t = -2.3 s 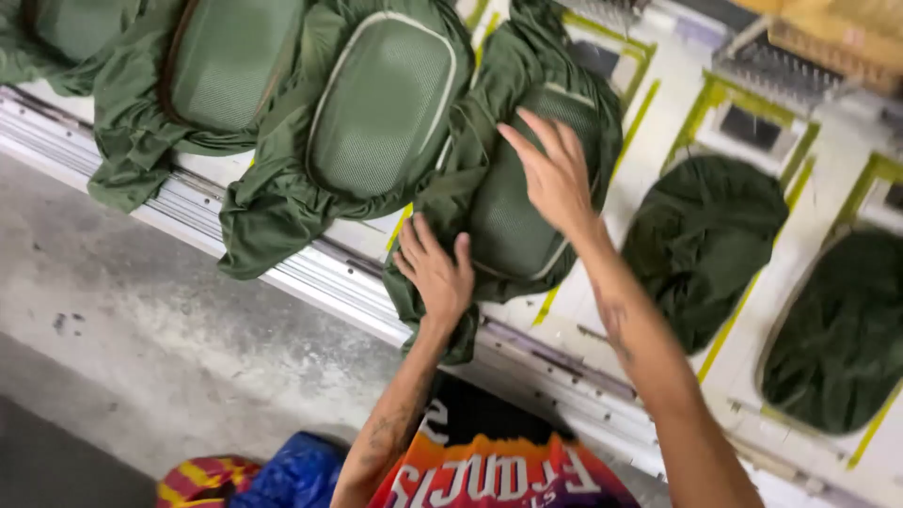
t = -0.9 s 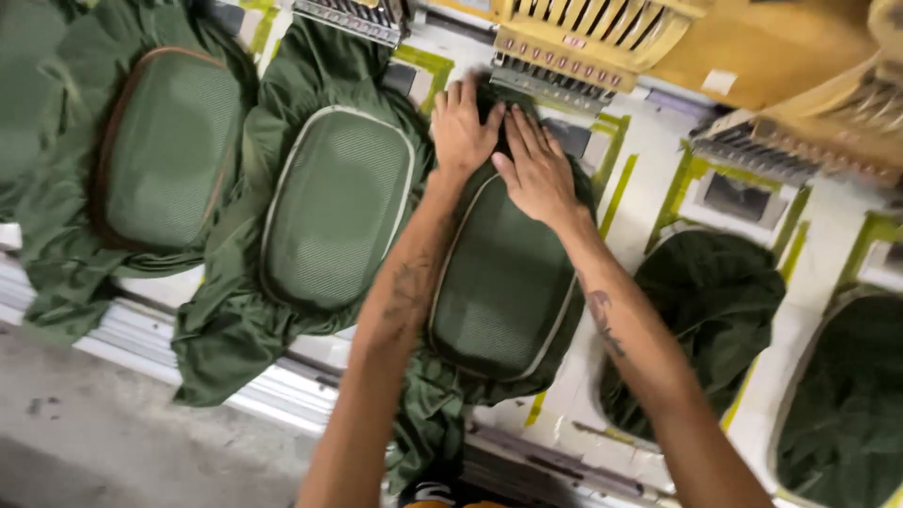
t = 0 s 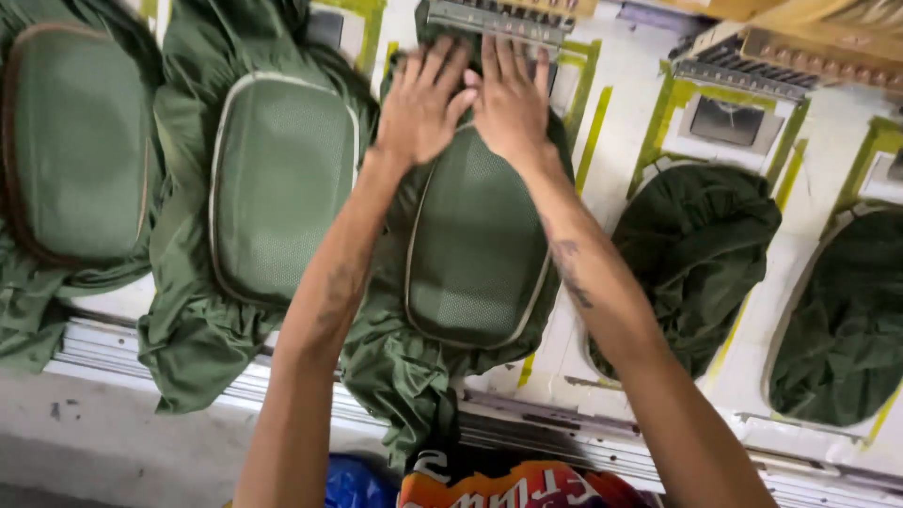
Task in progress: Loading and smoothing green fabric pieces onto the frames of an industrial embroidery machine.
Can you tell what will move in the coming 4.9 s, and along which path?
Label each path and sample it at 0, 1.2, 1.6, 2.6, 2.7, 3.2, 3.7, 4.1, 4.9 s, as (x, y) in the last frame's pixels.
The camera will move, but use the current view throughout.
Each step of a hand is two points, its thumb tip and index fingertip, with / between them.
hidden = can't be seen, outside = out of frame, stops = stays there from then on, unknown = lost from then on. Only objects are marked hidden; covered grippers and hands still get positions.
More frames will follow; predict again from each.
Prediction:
green fabric garment: (691, 265) (691, 265) (691, 265) (691, 265) (691, 265) (691, 265) (691, 265) (713, 292) (724, 285)
left hand: (472, 92)/(465, 45) (550, 387)/(536, 337) (553, 407)/(538, 357) (412, 343)/(373, 311) (403, 335)/(375, 297) (422, 297)/(380, 254) (626, 367)/(641, 343) (708, 322)/(693, 274) (700, 306)/(666, 282)
right hand: (465, 81)/(486, 35) (547, 168)/(588, 119) (527, 184)/(548, 135) (351, 180)/(367, 167) (345, 181)/(366, 167) (419, 200)/(439, 148) (684, 282)/(711, 267) (860, 258)/(876, 300) (860, 222)/(856, 242)

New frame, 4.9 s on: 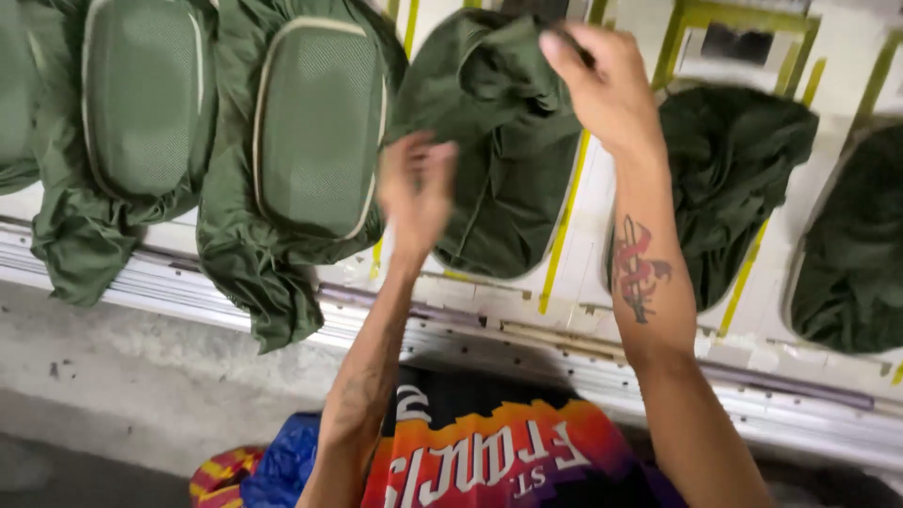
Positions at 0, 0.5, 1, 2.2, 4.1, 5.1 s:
green fabric garment: (491, 141) (479, 130) (474, 153) (485, 177) (483, 173) (486, 167)
left hand: (445, 149)/(430, 138) (380, 21)/(389, 21) (323, 195)/(294, 190) (408, 340)/(406, 300) (444, 154)/(423, 121) (381, 272)/(388, 275)
right hand: (549, 40)/(560, 66) (581, 36)/outside (541, 279)/(546, 271) (586, 1)/outside unknown

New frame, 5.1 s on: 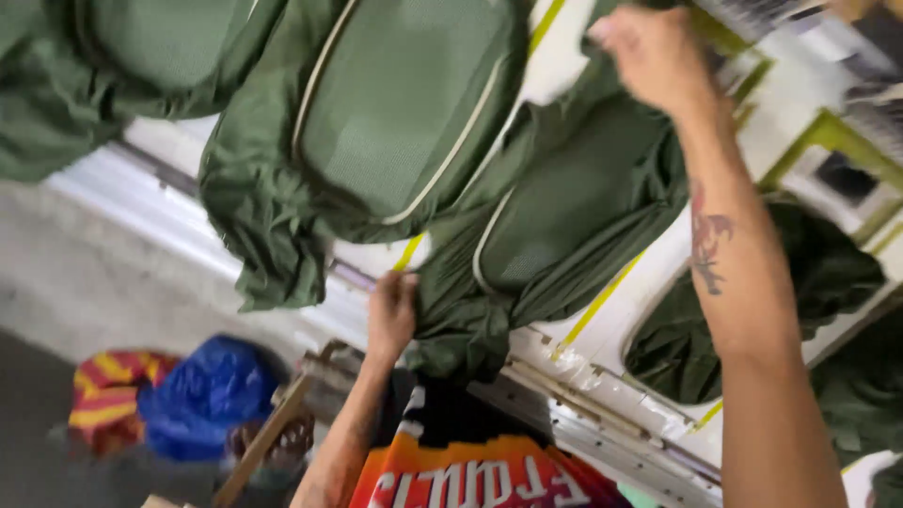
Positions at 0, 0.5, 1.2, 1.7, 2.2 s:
green fabric garment: (564, 212) (565, 204) (567, 209) (562, 206) (556, 191)
left hand: (405, 276)/(409, 279) (437, 244)/(433, 248) (642, 92)/(654, 32) unknown
right hand: (589, 39)/(595, 44) (529, 86)/(546, 84) (664, 165)/(685, 104) (649, 59)/(675, 23) (629, 19)/outside

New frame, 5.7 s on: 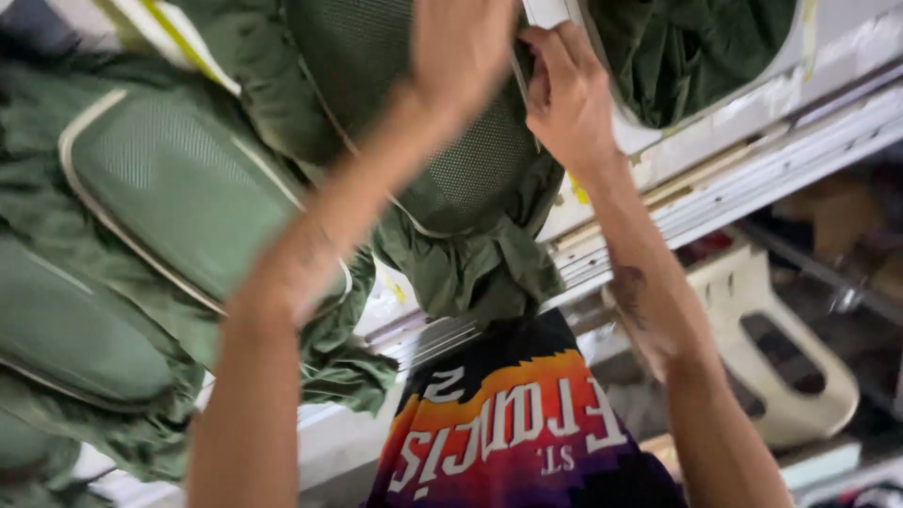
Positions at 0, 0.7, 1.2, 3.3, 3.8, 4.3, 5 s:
green fabric garment: (430, 141) (449, 114) (458, 123) hidden (458, 103) (453, 93) (446, 90)
right hand: (547, 58)/(531, 54) (572, 139)/(567, 155) (591, 144)/(579, 153) unknown

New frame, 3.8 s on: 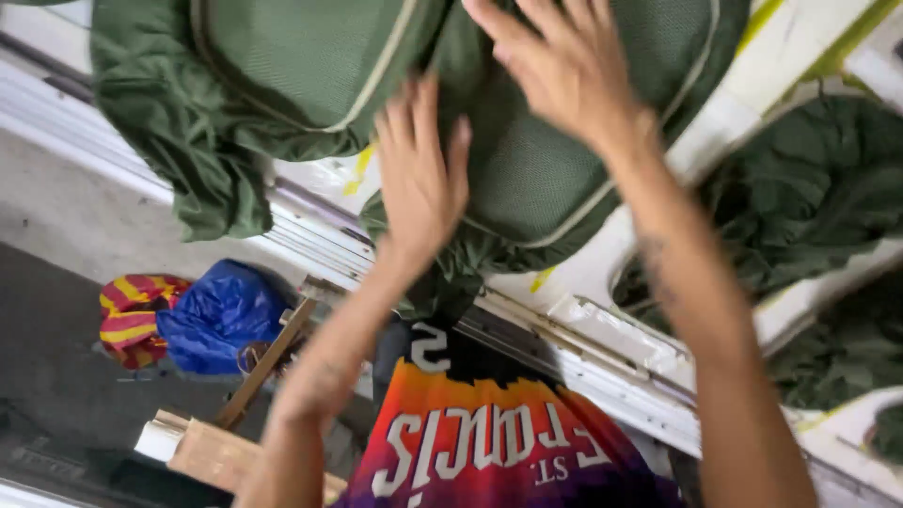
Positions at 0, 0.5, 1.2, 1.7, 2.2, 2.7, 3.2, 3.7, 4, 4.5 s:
green fabric garment: (557, 141) (555, 130) (559, 118) stops
green fabric garment: (804, 205) (804, 205) (804, 205) (754, 265) (760, 250) (771, 229) (786, 229) (731, 238) (713, 223) (728, 270)
left hand: (465, 118)/(432, 70) (409, 123)/(400, 131) (465, 213)/(405, 152) (643, 316)/(651, 294) (885, 196)/(884, 162) (777, 179)/(807, 150) (684, 292)/(656, 267) (619, 324)/(614, 305) (588, 315)/(575, 286) (649, 348)/(616, 304)
right hand: (503, 48)/(473, 5) (466, 52)/outside (522, 244)/(572, 208) outside outside outside (801, 366)/(800, 361) (729, 303)/(724, 294) (711, 284)/(741, 261) (660, 425)/(653, 416)

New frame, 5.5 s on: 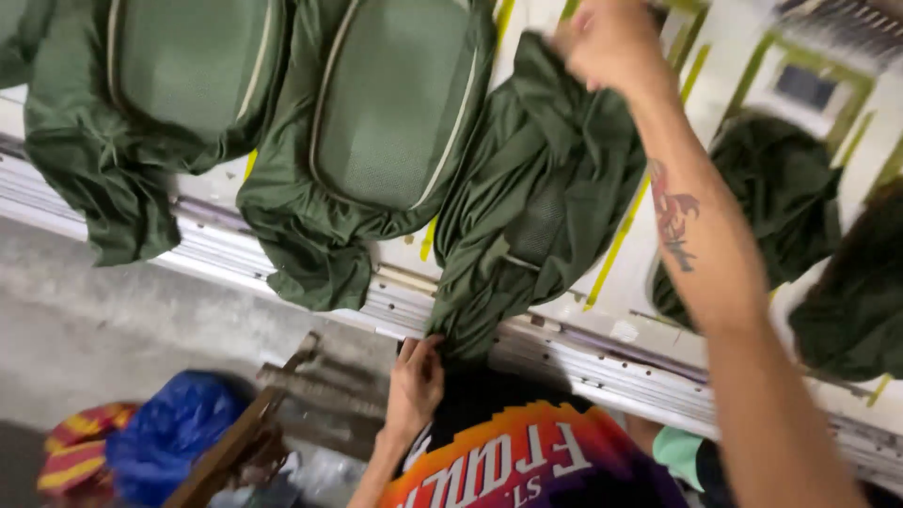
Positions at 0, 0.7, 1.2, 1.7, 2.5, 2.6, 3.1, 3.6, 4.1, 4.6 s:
green fabric garment: (536, 190) (541, 174) (558, 148) (552, 166) (574, 168) (581, 159) (584, 166) (601, 169) (590, 177) (581, 177)
left hand: (438, 358)/(444, 339) (465, 334)/(460, 323) (446, 224)/(448, 232) (498, 332)/(508, 319) (665, 70)/(663, 59) (677, 68)/(692, 51) (677, 107)/(678, 109) (669, 127)/(677, 131) (670, 132)/(683, 141) (682, 153)/(676, 143)
right hand: (556, 62)/(580, 41) (543, 10)/outside (553, 197)/(591, 158) (577, 256)/(614, 250) (585, 296)/(592, 292) (601, 291)/(618, 284) (610, 271)/(625, 274) (618, 248)/(627, 249) (630, 225)/(639, 237) (650, 234)/(662, 222)

